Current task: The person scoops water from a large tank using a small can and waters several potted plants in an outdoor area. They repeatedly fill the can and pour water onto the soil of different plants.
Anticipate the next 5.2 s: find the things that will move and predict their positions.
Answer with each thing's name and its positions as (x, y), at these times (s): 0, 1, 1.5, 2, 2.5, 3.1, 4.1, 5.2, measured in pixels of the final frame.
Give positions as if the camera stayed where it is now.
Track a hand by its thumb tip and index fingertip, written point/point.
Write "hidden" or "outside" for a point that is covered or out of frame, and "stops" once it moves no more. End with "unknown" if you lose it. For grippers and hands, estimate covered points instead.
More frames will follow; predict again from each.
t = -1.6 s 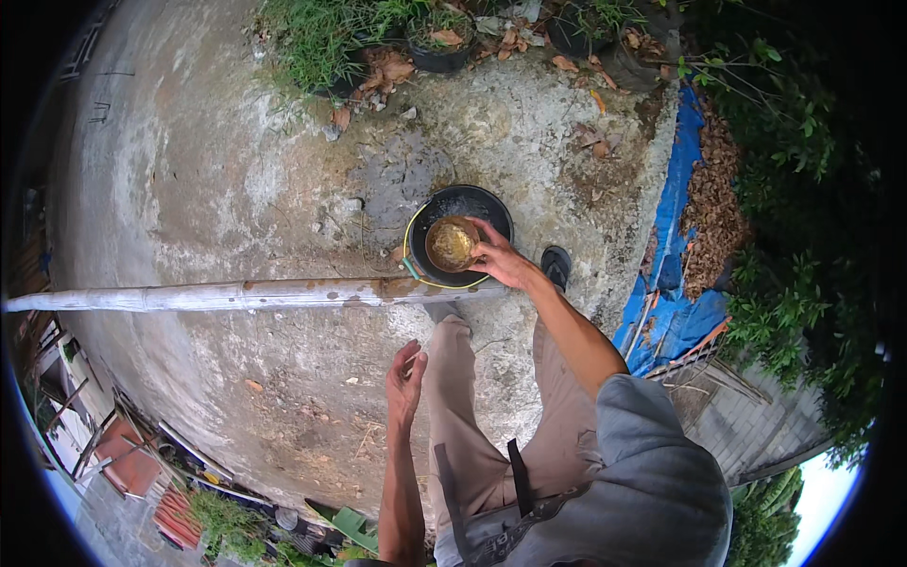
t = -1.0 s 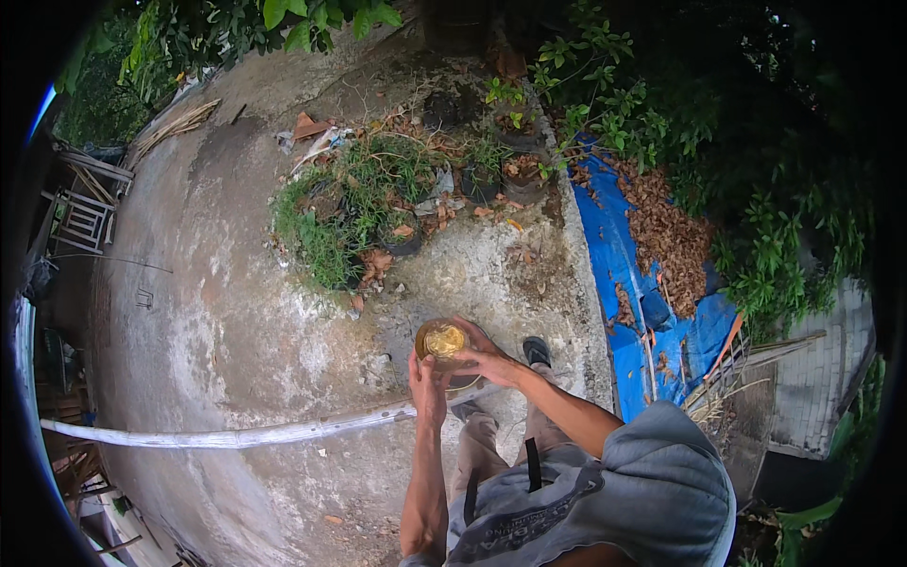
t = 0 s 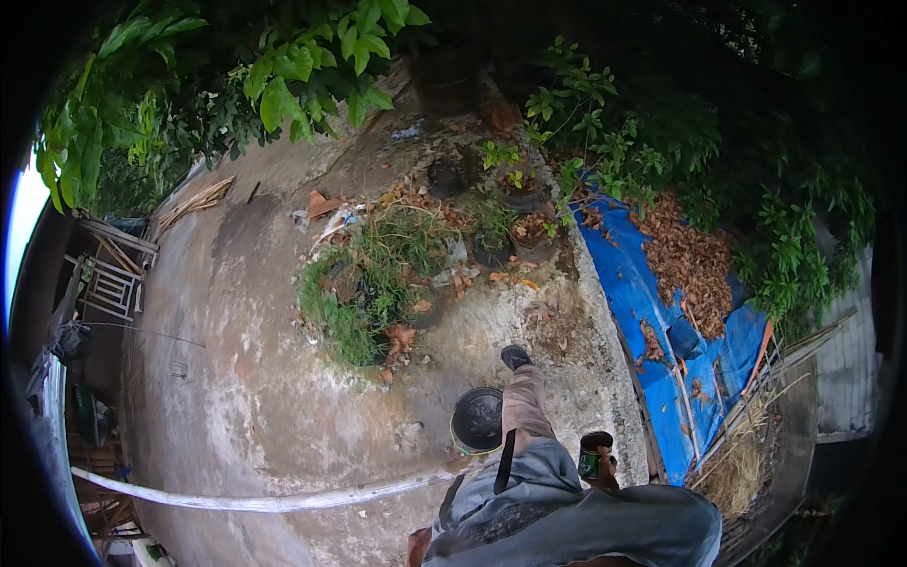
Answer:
small green tin can: (594, 455) (519, 157) (602, 425) (516, 130) (597, 336) (577, 407) (484, 422) (612, 427)
left hand: (430, 521)/(431, 521) (458, 482)/(453, 479) (416, 432)/(415, 431) (447, 472)/(445, 471) (449, 479)/(450, 479) (454, 533)/(464, 533) (506, 504)/(490, 502) (429, 517)/(428, 517)
right hand: (599, 449)/(604, 449) (534, 143)/(532, 162) (595, 383)/(603, 400) (515, 112)/(524, 132) (601, 313)/(596, 330) (576, 413)/(603, 392) (489, 431)/(481, 413) (616, 436)/(622, 425)

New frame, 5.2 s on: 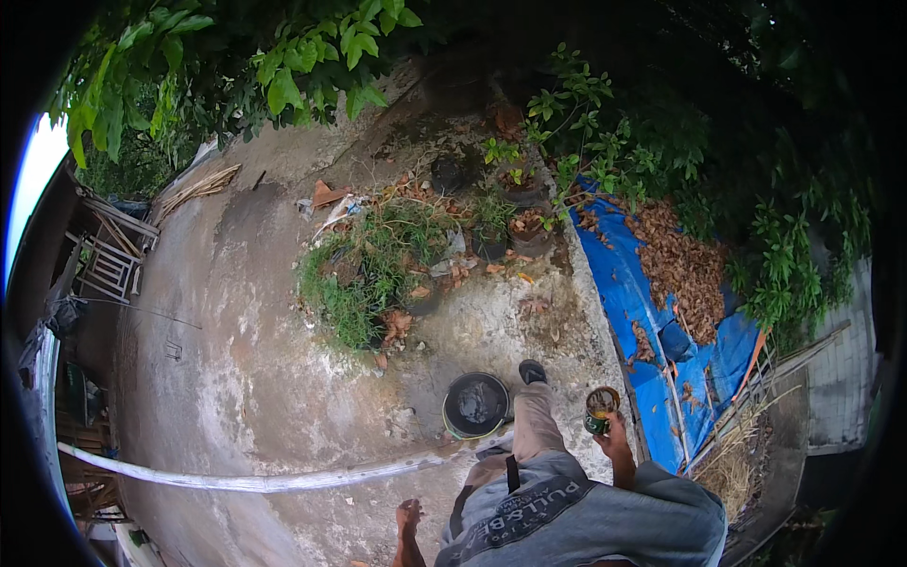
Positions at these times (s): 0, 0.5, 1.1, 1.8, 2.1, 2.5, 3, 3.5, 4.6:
small green tin can: (601, 411) (568, 356) (518, 77) (605, 371) (551, 207) (546, 167) (602, 345) (564, 377) (481, 408)
left hand: (417, 499)/(416, 500) (428, 451)/(429, 453) (462, 459)/(459, 461) (427, 413)/(425, 415) (444, 435)/(442, 436) (479, 476)/(478, 478) (431, 452)/(431, 453) (435, 498)/(436, 498) (489, 535)/(491, 536)
right hand: (604, 419)/(611, 410) (572, 340)/(582, 353) (528, 59)/(529, 86) (602, 342)/(597, 355) (559, 196)/(550, 207) (546, 147)/(573, 166) (604, 320)/(598, 333) (569, 375)/(588, 373) (485, 416)/(476, 399)

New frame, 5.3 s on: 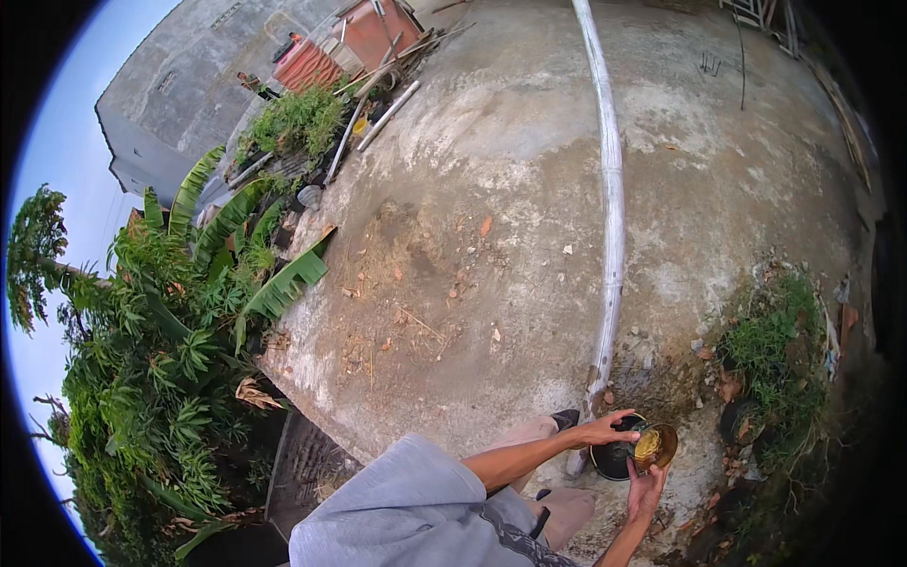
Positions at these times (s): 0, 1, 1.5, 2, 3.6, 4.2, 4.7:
small green tin can: (652, 448) (713, 437) (673, 406) (702, 406) (713, 526) (581, 558) (575, 562)
left hand: (635, 435)/(632, 414) (705, 457)/(700, 420) (663, 410)/(653, 385) (679, 379)/(692, 384) (716, 508)/(719, 500) (620, 413)/(621, 396) (530, 397)/(522, 396)
right hand: (655, 466)/(668, 445) (701, 437)/(705, 428) (701, 412)/(715, 399) (709, 424)/(734, 409) (689, 532)/(706, 532) (583, 550)/(584, 553) (601, 563)/(592, 566)

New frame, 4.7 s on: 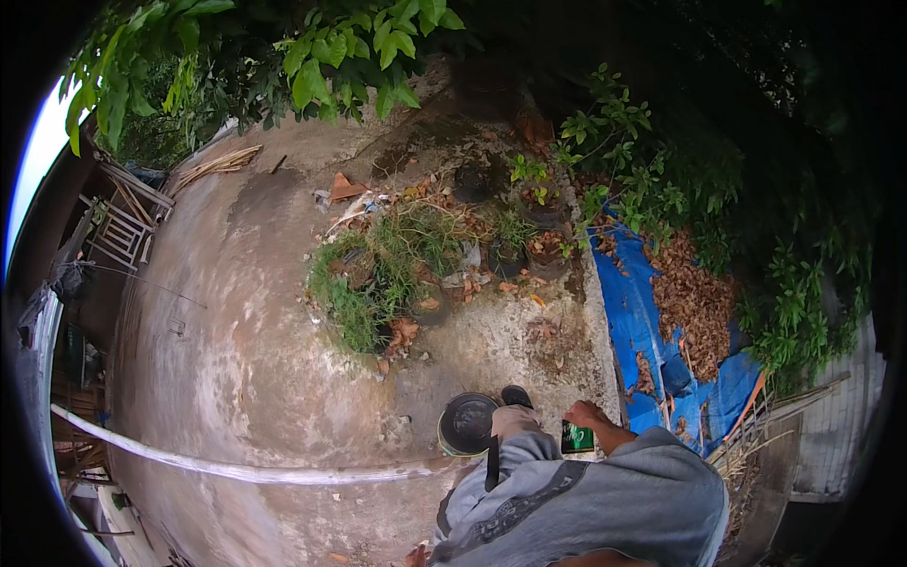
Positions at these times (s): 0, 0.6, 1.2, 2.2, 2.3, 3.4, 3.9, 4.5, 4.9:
small green tin can: (577, 435) (592, 232) (617, 463) (479, 416) (478, 416) (590, 489) (597, 364) (572, 172) (605, 390)
left hand: (423, 536)/(426, 540) (440, 503)/(440, 503) (409, 521)/(413, 521) (482, 565)/(487, 566) (478, 561)/(483, 563) (410, 533)/(411, 531) (410, 495)/(410, 494) (449, 496)/(449, 496) (430, 496)/(431, 495)
right hand: (571, 410)/(581, 411) (569, 211)/(582, 212) (610, 444)/(621, 439) (480, 413)/(484, 408) (480, 414)/(484, 409) (581, 485)/(589, 485) (564, 479)/(574, 480) (551, 154)/(564, 148) (601, 383)/(605, 372)

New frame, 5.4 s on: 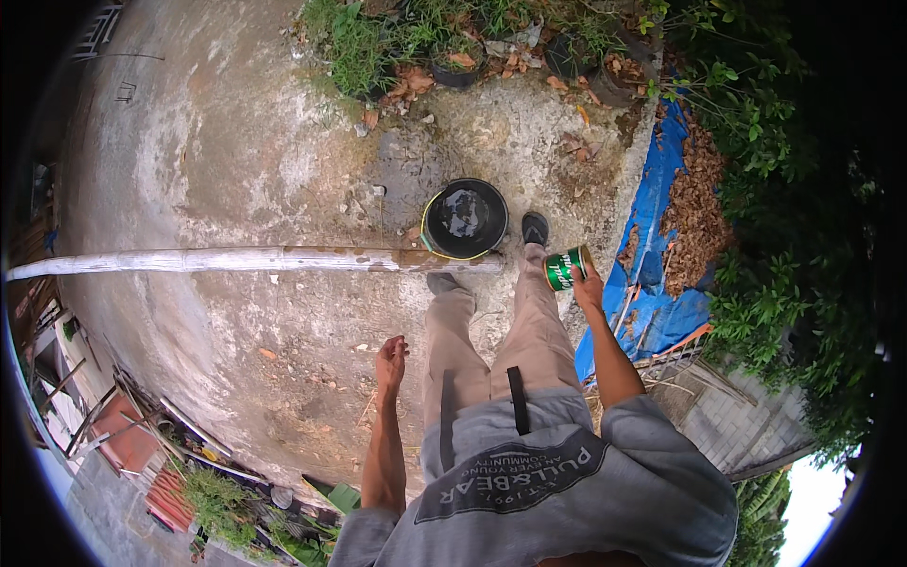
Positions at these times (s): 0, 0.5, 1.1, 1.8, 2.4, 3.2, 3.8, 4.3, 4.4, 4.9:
small green tin can: (567, 268) (464, 217) (503, 218) (666, 136) (599, 188) (544, 241) (478, 247) (435, 229) (432, 223) (458, 210)
black bucket with yellow handle: (465, 220) (465, 220) (465, 220) (465, 220) (465, 220) (474, 217) (390, 267) (323, 316) (320, 314) (348, 252)
left hand: (400, 340)/(401, 339) (416, 395)/(417, 397) (426, 335)/(427, 333) (460, 322)/(457, 321) (454, 283)/(444, 280) (452, 240)/(450, 249) (353, 288)/(326, 256) (315, 314)/(280, 263) (309, 310)/(276, 260) (278, 273)/(260, 241)
right hand: (572, 266)/(580, 263) (470, 206)/(478, 208) (499, 226)/(504, 227) (659, 107)/(668, 114) (601, 198)/(606, 191) (546, 259)/(548, 255) (493, 272)/(483, 270) (447, 261)/(434, 255) (446, 258)/(433, 253) (470, 246)/(465, 243)

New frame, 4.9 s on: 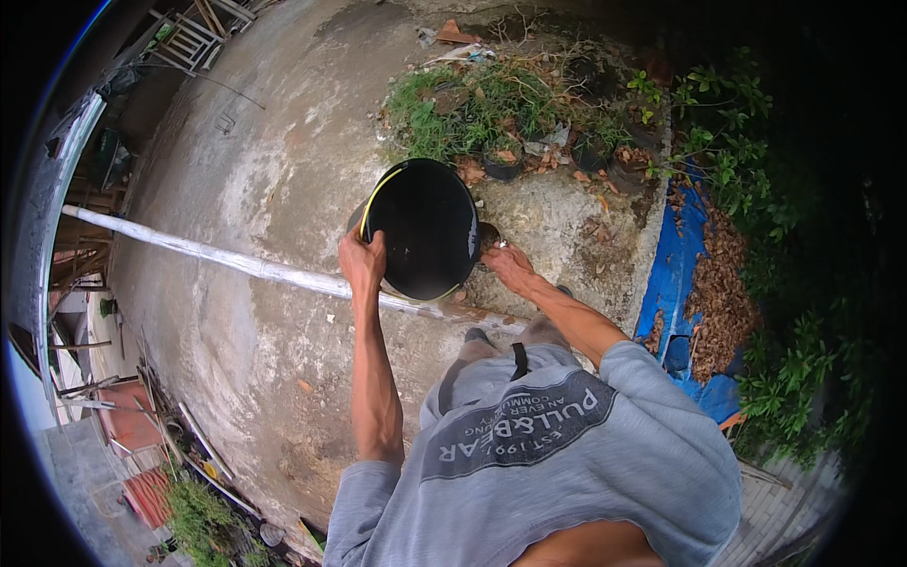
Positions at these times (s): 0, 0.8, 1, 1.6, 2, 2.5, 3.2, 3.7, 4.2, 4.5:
small green tin can: (486, 241) (615, 328) (626, 306) (681, 163) (650, 272) (675, 204) (655, 277) (675, 220) (667, 219) (615, 206)
black bucket with yellow handle: (418, 230) (376, 307) (374, 302) (419, 240) (444, 231) (456, 226) (473, 224) (488, 214) (505, 197) (536, 168)
left hand: (375, 234)/(367, 218) (351, 348)/(354, 350) (350, 347)/(354, 350) (396, 301)/(396, 298) (414, 289)/(416, 290) (422, 284)/(426, 285) (442, 281)/(444, 280) (453, 272)/(456, 276) (469, 244)/(457, 237) (492, 190)/(482, 177)
right hand: (494, 267)/(491, 266) (612, 317)/(620, 316) (623, 289)/(630, 293) (680, 152)/(683, 159) (648, 259)/(652, 269) (672, 179)/(681, 194) (654, 262)/(660, 275) (670, 196)/(677, 207) (664, 223)/(667, 217) (620, 225)/(615, 223)

